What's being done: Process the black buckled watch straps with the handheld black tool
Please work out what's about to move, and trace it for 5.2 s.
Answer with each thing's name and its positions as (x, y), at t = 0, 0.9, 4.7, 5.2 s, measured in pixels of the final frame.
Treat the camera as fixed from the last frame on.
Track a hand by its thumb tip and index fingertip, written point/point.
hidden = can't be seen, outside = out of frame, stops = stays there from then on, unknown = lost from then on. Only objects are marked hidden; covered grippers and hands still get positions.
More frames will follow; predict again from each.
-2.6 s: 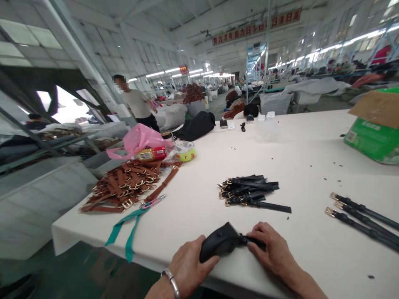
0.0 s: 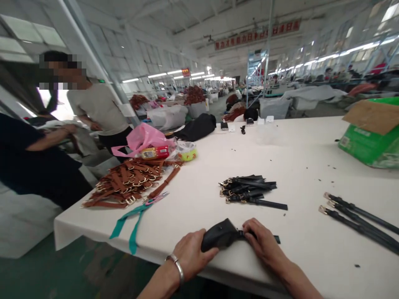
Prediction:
black handheld electric trimmer: (219, 235) (192, 236) (225, 232) (213, 233)
black strap with gold buckle: (256, 237) (240, 238) hidden (245, 241)
left hand: (214, 248)/(207, 242) (188, 252)/(181, 251) (220, 242)/(214, 232) (209, 243)/(204, 234)
right hand: (247, 232)/(246, 236) (236, 243)/(223, 226) unknown

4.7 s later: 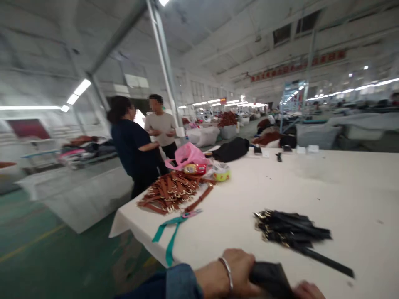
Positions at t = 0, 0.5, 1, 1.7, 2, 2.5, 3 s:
black handheld electric trimmer: (269, 278) (254, 273) (249, 266) (245, 259) (248, 273) (272, 293) outside
left hand: (264, 289)/(255, 272) (250, 284)/(243, 270) (243, 281)/(236, 270) (239, 273)/(232, 265) (240, 288)/(234, 278) outside/(252, 292) outside/(253, 296)

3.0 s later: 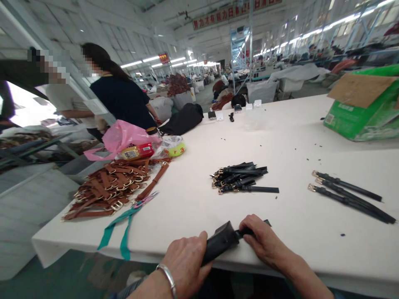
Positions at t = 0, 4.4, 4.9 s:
black strap with gold buckle: (248, 231) (328, 182) (306, 193)
right hand: (249, 237)/(243, 234) (322, 185)/(318, 178) (247, 193)/(245, 187)

